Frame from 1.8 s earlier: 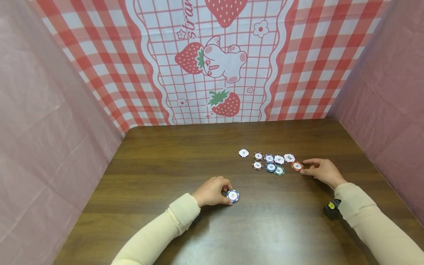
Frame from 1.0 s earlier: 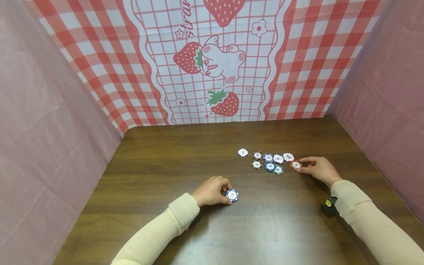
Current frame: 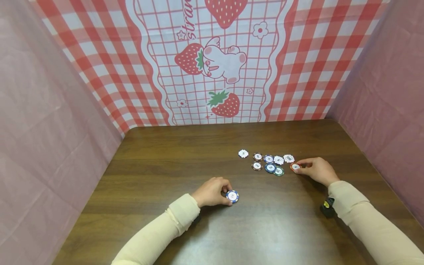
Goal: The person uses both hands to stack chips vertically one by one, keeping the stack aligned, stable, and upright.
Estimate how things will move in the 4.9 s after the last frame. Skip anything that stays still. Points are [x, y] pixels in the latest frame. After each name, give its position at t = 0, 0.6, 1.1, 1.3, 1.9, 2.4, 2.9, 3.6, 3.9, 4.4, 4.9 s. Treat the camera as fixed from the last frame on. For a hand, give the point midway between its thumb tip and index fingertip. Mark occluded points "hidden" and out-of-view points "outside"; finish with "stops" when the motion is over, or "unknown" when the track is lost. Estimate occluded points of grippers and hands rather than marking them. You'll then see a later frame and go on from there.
red poker chip: [295, 167] [295, 167] [290, 162] [285, 161] [268, 163] [253, 170] [240, 181] [234, 190] [233, 192] stops
right hand: [298, 166] [298, 167] [294, 163] [290, 162] [271, 164] [256, 171] [244, 182] [238, 190] [237, 192] [237, 195] [237, 196]

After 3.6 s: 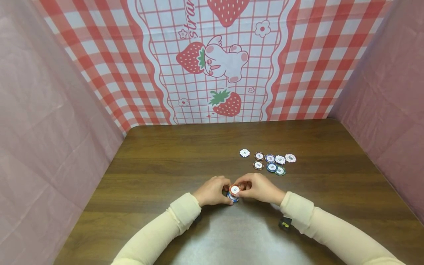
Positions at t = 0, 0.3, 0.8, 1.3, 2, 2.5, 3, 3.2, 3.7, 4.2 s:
right hand: [239, 190] [238, 192] [238, 194] [238, 196] [238, 196] [238, 196] [240, 190] [243, 186] [254, 171] [275, 158]

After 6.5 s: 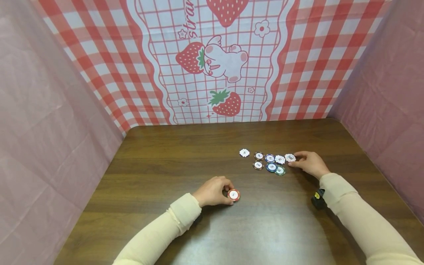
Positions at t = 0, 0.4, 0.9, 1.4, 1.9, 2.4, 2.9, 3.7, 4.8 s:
pink and white poker chip: [290, 158] [290, 158] [290, 159] [291, 158] [291, 157] [289, 154] [277, 153] [255, 166] [237, 186]
right hand: [294, 159] [294, 158] [293, 159] [294, 159] [294, 159] [292, 155] [282, 155] [259, 167] [242, 186]

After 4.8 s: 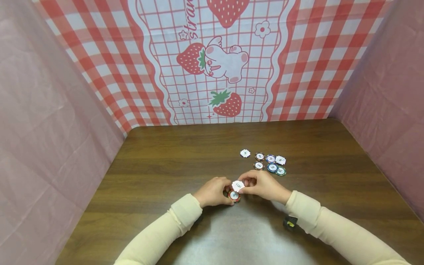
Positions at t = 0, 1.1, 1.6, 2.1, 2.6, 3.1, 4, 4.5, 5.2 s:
pink and white poker chip: [238, 186] [234, 194] stops
right hand: [242, 187] [239, 195] [239, 196] [239, 196] [239, 195] [245, 182] [276, 164] [283, 166] [282, 170]

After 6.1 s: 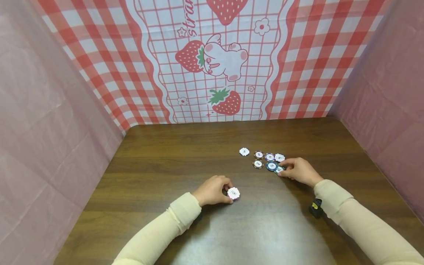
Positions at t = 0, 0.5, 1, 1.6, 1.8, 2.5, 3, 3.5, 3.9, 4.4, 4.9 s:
green poker chip: [280, 169] [280, 169] [282, 171] [284, 171] [284, 170] [268, 165] [255, 167] [243, 177] [238, 186] [235, 191] [234, 193]
right hand: [282, 169] [282, 170] [285, 171] [288, 171] [287, 170] [272, 165] [259, 169] [247, 179] [241, 186] [237, 192] [237, 193]

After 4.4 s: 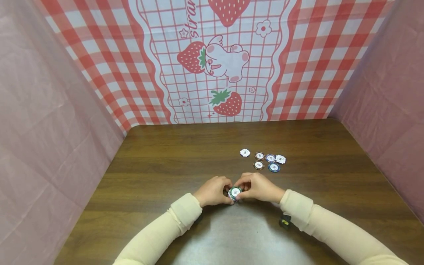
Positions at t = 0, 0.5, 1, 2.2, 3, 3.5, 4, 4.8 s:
right hand: [238, 193] [238, 194] [238, 195] [245, 177] [270, 159] [280, 157] [280, 161] [279, 164]

